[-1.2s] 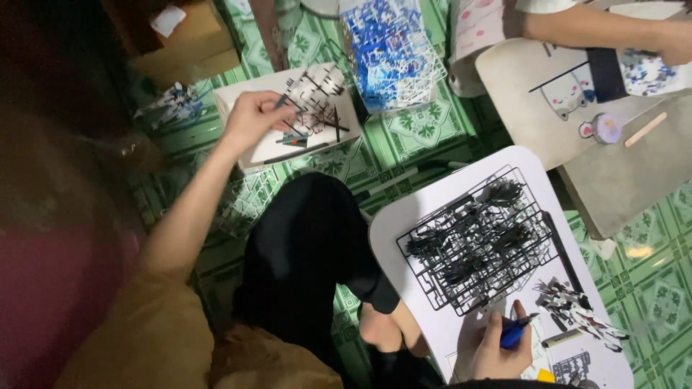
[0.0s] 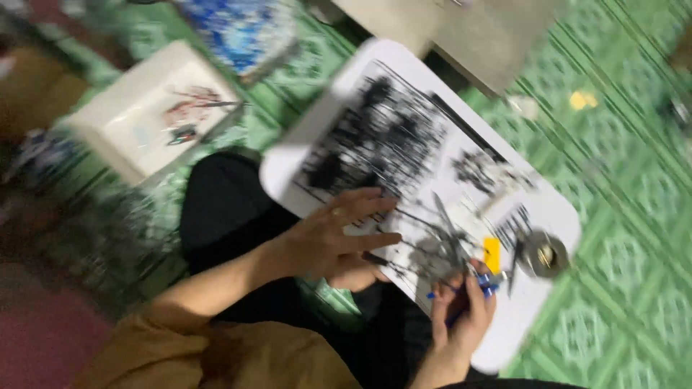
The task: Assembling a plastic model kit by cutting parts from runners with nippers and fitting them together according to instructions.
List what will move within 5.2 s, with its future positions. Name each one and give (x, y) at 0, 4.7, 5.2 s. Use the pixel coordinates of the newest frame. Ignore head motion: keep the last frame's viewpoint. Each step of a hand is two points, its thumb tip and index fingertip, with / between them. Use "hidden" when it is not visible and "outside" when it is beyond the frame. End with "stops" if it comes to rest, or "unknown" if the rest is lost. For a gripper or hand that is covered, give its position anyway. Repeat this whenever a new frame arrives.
left hand: (370, 270)/(394, 232) (194, 118)/(189, 124) (186, 109)/(185, 118)

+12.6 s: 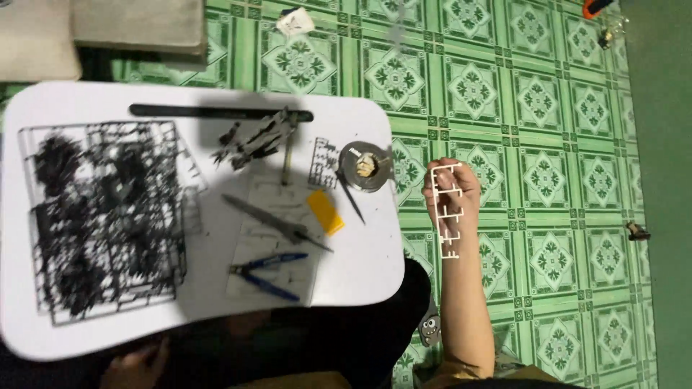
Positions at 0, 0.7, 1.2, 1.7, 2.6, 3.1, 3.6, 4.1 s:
white lap table: (205, 211) (205, 211) (205, 211) (211, 208) (220, 204) (250, 183) (219, 159) (211, 165)
white runner scrap: (447, 207) (169, 307) outside outside stops
left hand: (163, 352)/(155, 356) (134, 339)/(145, 314) outside outside (14, 250)/(22, 217) unknown
right hand: (442, 173)/(445, 161) (218, 310)/(189, 282) (384, 220)/(390, 204) unknown

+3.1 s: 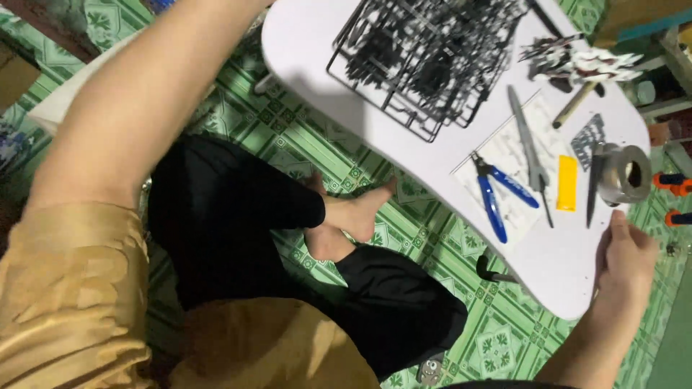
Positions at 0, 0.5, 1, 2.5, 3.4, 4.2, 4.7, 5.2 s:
white lap table: (470, 119) (499, 76) (459, 81) (480, 86) (464, 71) (469, 85) (428, 99) (426, 100)
right hand: (621, 214)/(614, 220) (629, 198)/(625, 203) (587, 183)/(579, 191) (402, 120)/(384, 115) (421, 149)/(410, 151) (512, 149)/(505, 159) (564, 166)/(550, 180) (577, 178)/(563, 192)

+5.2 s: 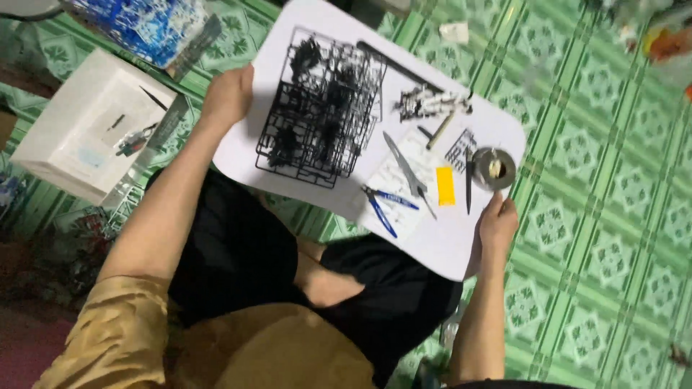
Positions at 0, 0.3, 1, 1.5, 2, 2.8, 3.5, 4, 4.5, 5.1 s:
blue-handled nippers: (385, 206) (385, 206) (385, 206) (400, 203) (408, 216) (420, 211) stops
long black runner with ring: (322, 111) (322, 111) (322, 111) (322, 111) (322, 111) (322, 111) (331, 126) (393, 127) (449, 156) (439, 163)
black rectangular runner: hidden hidden hidden hidden hidden hidden hidden hidden (422, 184) (415, 198)
left hand: (247, 67)/(245, 90) (248, 71)/(245, 92) (256, 75)/(251, 80) (254, 70)/(249, 84) (256, 72)/(253, 83) (253, 76)/(253, 87) (245, 75)/(240, 88) (252, 79)/(262, 79) (362, 185)/(375, 184) (363, 195)/(385, 187)
right hand: (498, 193)/(493, 204) (504, 193)/(498, 206) (429, 217)/(436, 210) (394, 222)/(417, 195) (402, 234)/(425, 218) (391, 210)/(402, 199) (364, 177)/(365, 171) (404, 202)/(404, 195) (436, 235)/(451, 219) (411, 239)/(446, 217)

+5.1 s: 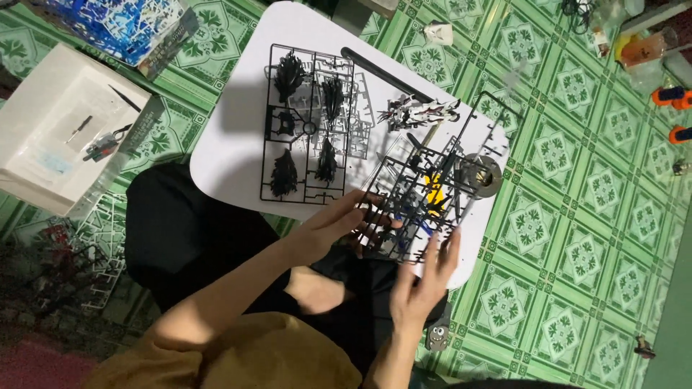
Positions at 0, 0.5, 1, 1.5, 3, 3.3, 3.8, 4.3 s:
long black runner with ring: (435, 178) (409, 165) (412, 149) (405, 149) (357, 264) (348, 263) (321, 251) (381, 216)
black rectangular runner: (411, 214) (513, 294) (521, 269) (508, 267) (458, 273) (437, 271) (509, 233) (413, 230)
left hand: (360, 214)/(381, 204) (335, 193)/(359, 189) (339, 197)/(362, 187) (342, 202)/(360, 193) (297, 188)/(330, 230) (330, 253)/(349, 247) (283, 229)/(305, 214) (345, 246)/(363, 219)
right hand: (407, 254)/(441, 232) (464, 286)/(480, 286) (477, 285)/(495, 273) (477, 289)/(495, 277) (461, 273)/(466, 253) (448, 274)/(444, 254) (501, 274)/(504, 253) (367, 263)/(394, 235)

